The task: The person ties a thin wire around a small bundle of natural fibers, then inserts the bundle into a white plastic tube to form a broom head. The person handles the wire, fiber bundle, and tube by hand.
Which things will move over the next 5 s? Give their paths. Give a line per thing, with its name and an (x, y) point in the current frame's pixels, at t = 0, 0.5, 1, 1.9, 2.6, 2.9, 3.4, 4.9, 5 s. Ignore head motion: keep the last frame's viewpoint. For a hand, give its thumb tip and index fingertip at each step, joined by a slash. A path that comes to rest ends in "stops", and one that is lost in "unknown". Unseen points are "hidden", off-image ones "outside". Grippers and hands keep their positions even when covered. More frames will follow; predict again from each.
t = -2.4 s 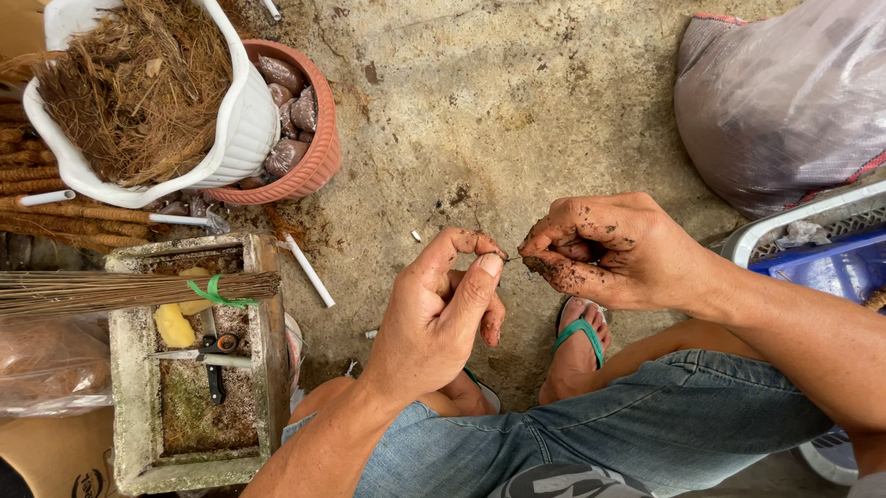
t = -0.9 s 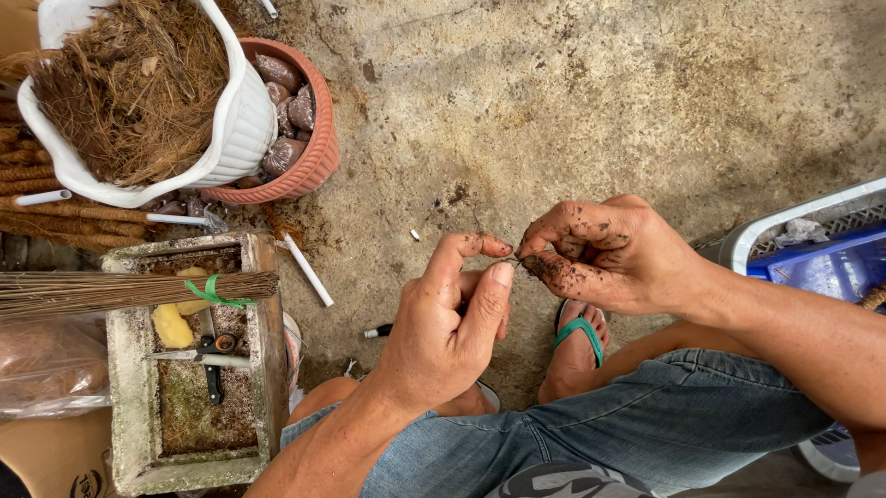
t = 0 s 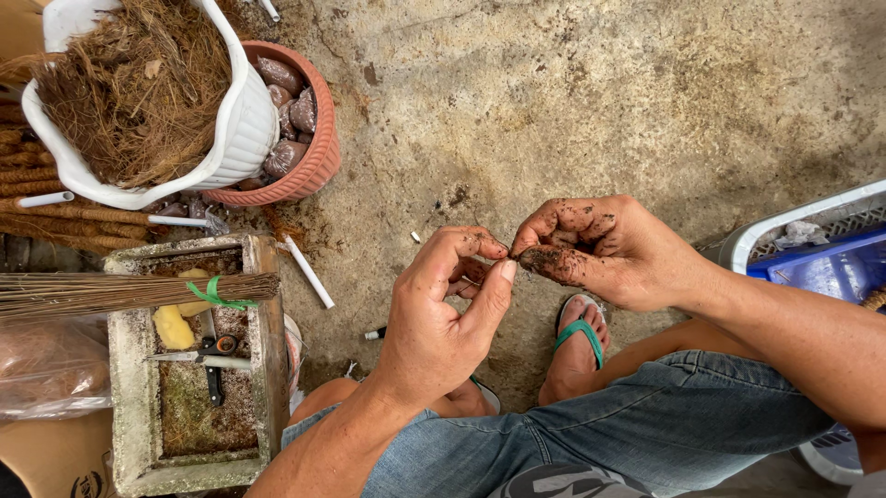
thin black wire-like thread: (509, 256) (506, 255) (508, 257) (503, 256) (501, 249) (505, 251) (516, 244) stops
left hand: (507, 268)/(498, 258) (500, 266)/(495, 246) (507, 268)/(492, 255) (501, 264)/(491, 261) (499, 258)/(491, 254) (497, 265)/(497, 261) (503, 259)/(500, 245) (506, 258)/(495, 228) (506, 257)/(496, 229)
right hand: (542, 260)/(520, 254) (542, 256)/(523, 249) (536, 268)/(516, 254) (531, 272)/(510, 245) (535, 269)/(511, 239) (540, 270)/(517, 238) (545, 246)/(529, 230) stops

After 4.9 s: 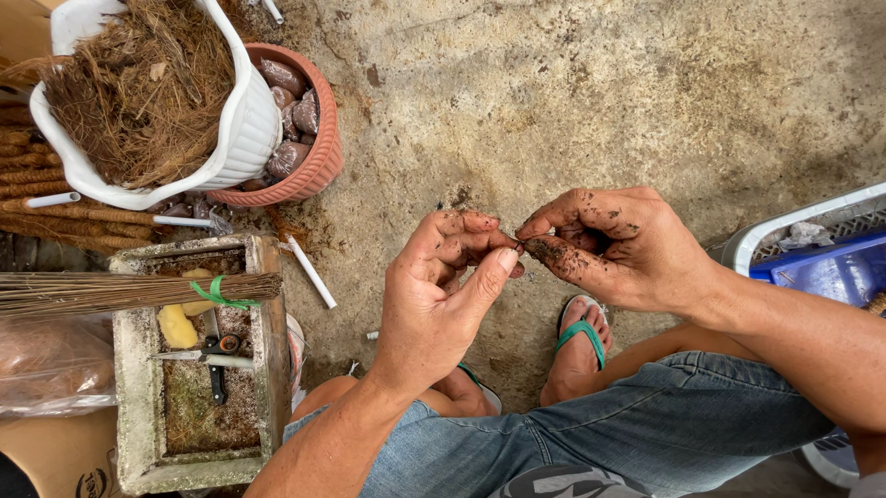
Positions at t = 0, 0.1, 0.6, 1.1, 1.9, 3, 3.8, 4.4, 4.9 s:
left hand: (506, 259)/(495, 228) (506, 257)/(496, 229) (506, 262)/(506, 249) (510, 261)/(514, 255) (513, 265)/(518, 258) (509, 265)/(506, 247) (516, 267)/(508, 253) (509, 262)/(510, 254) (507, 258)/(512, 261)

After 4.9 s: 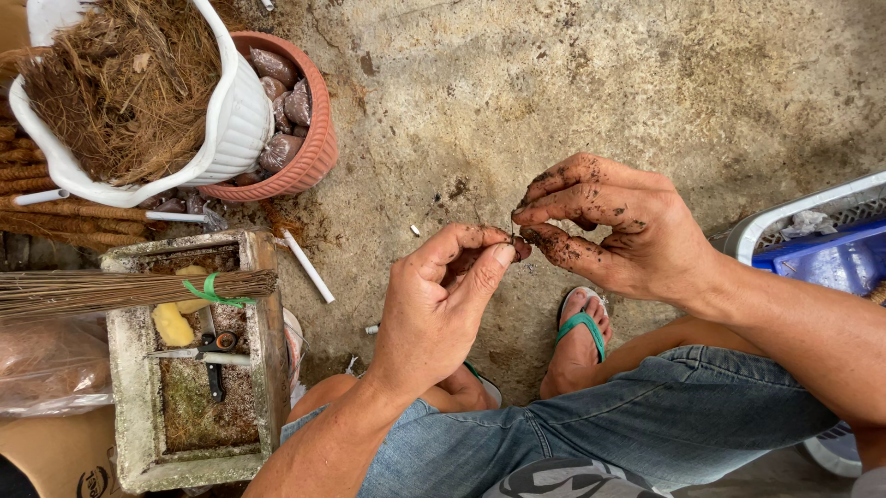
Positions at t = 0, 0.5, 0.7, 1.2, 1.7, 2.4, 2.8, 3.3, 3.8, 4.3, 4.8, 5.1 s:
white tube spool wound with black thread: (372, 329) (372, 329) (372, 329) (372, 329) (372, 329) (372, 329) (372, 329) (372, 329) (367, 345) (315, 316) (310, 222) (296, 168)
thin black wire-like thread: (512, 228) (509, 225) (508, 223) (516, 205) (542, 167) (538, 154) (522, 173) (568, 181) (572, 153) (538, 199) (510, 238) (580, 211)
left hand: (503, 253)/(508, 255) (501, 252)/(508, 248) (499, 251)/(505, 250) (499, 251)/(504, 245) (474, 231)/(476, 222) (429, 236)/(426, 229) (401, 274)/(403, 267) (389, 327)/(381, 318) (391, 346)/(381, 342) (379, 328)/(372, 327) (388, 300)/(380, 298) (388, 299)/(383, 295)
right hand: (539, 243)/(523, 218) (536, 242)/(522, 215) (542, 239)/(525, 212) (558, 210)/(539, 193) (626, 124)/(625, 119) (671, 93)/(675, 92) (672, 91)/(672, 86) (664, 61)/(656, 49) (693, 62)/(686, 48) (719, 127)/(719, 127) (535, 241)/(524, 219) (498, 269)/(467, 234)

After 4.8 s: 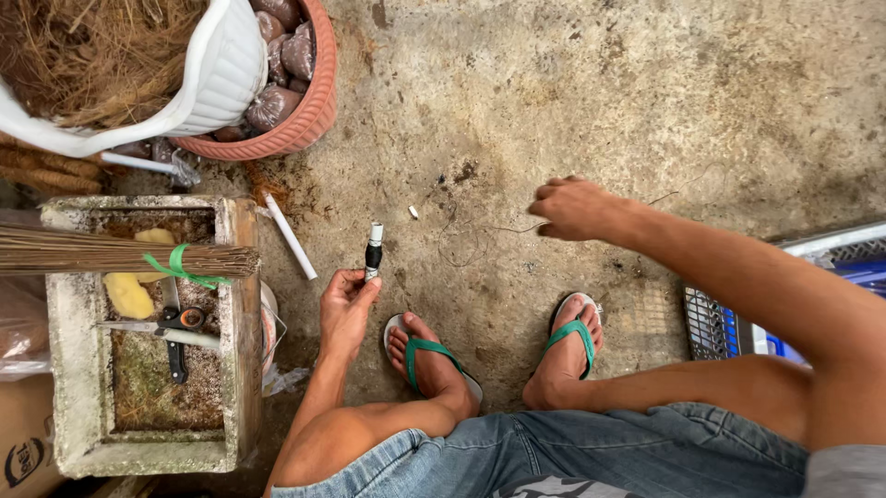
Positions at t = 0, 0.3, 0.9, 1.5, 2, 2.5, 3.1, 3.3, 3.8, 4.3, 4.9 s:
white tube spool wound with black thread: (374, 256) (368, 215) (328, 271) (268, 367) (397, 382) (500, 394) (308, 265) (463, 464) hidden (423, 158) outside
thin black wire-like thread: (512, 230) (590, 212) (477, 213) (518, 184) (518, 142) (563, 116) (543, 147) (554, 130) (585, 86) (520, 192) (540, 209)
left hand: (378, 282)/(369, 279) (378, 281)/(373, 276) (367, 274)/(367, 263) (343, 196)/(363, 194) (414, 192)/(439, 210) (466, 223)/(468, 239) (347, 154)/(378, 155) (411, 263)/(443, 285) (488, 276)/(459, 292) (384, 92)/(424, 115) (475, 259)/(450, 259)
right hand: (540, 237)/(530, 212) (496, 261)/(468, 220) (518, 218)/(530, 211) (562, 218)/(556, 195) (610, 174)/(613, 129) (694, 135)/(708, 85) (745, 213)/(721, 203) (659, 201)/(645, 195) (689, 71)/(683, 57) (625, 274)/(603, 250) (614, 206)/(603, 190)

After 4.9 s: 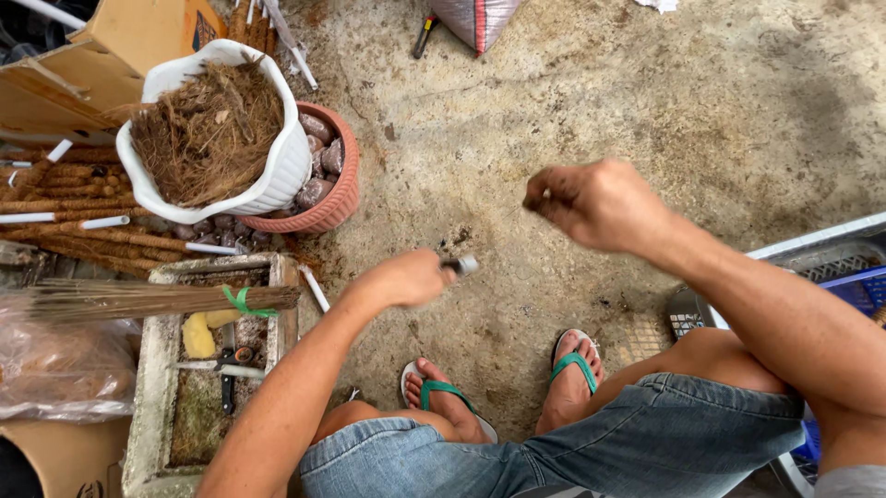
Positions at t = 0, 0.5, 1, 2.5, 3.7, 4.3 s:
white tube spool wound with black thread: (451, 266) (438, 172) (479, 211) (477, 231) (477, 246) (505, 280)
thin black wire-like thread: (503, 228) (505, 196) (501, 199) (482, 193) (501, 173) (584, 126)
left hand: (457, 271)/(440, 278) (432, 174)/(451, 193) (480, 218)/(478, 210) (490, 253)/(479, 217) (486, 252)/(485, 238) (513, 299)/(518, 271)
right hand: (540, 205)/(532, 197) (543, 214)/(538, 206) (514, 191)/(518, 179) (491, 161)/(498, 152) (524, 105)/(522, 95) (645, 41)/(644, 33)

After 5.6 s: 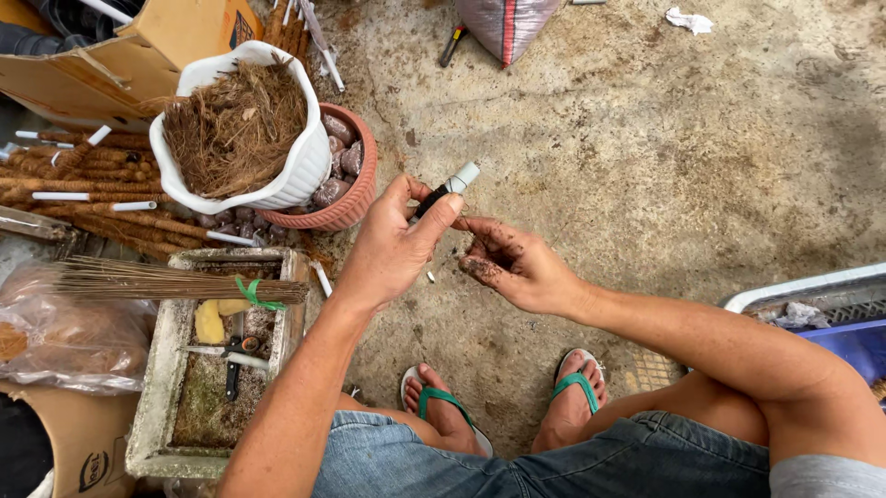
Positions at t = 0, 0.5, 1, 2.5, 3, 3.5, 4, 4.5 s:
white tube spool wound with black thread: (435, 199) (431, 209) (430, 214) (458, 240) (459, 236) (477, 257) (456, 224) (463, 265)
thin black wire-like thread: (455, 210) (458, 212) (456, 213) (478, 248) hidden hidden hidden hidden
left hand: (456, 201)/(437, 211) (449, 216)/(430, 209) (447, 219)/(447, 192) (469, 254)/(448, 238) (470, 253)/(454, 234) (479, 280)/(476, 266) (461, 241)/(447, 233) (460, 282)/(451, 269)
right hand: (472, 264)/(458, 224) (486, 248)/(470, 223) (483, 246)/(468, 223) (493, 270)/(480, 261) (495, 273)/(486, 268) (503, 249)/(491, 247) (496, 271)/(479, 267) (503, 263)/(491, 260)

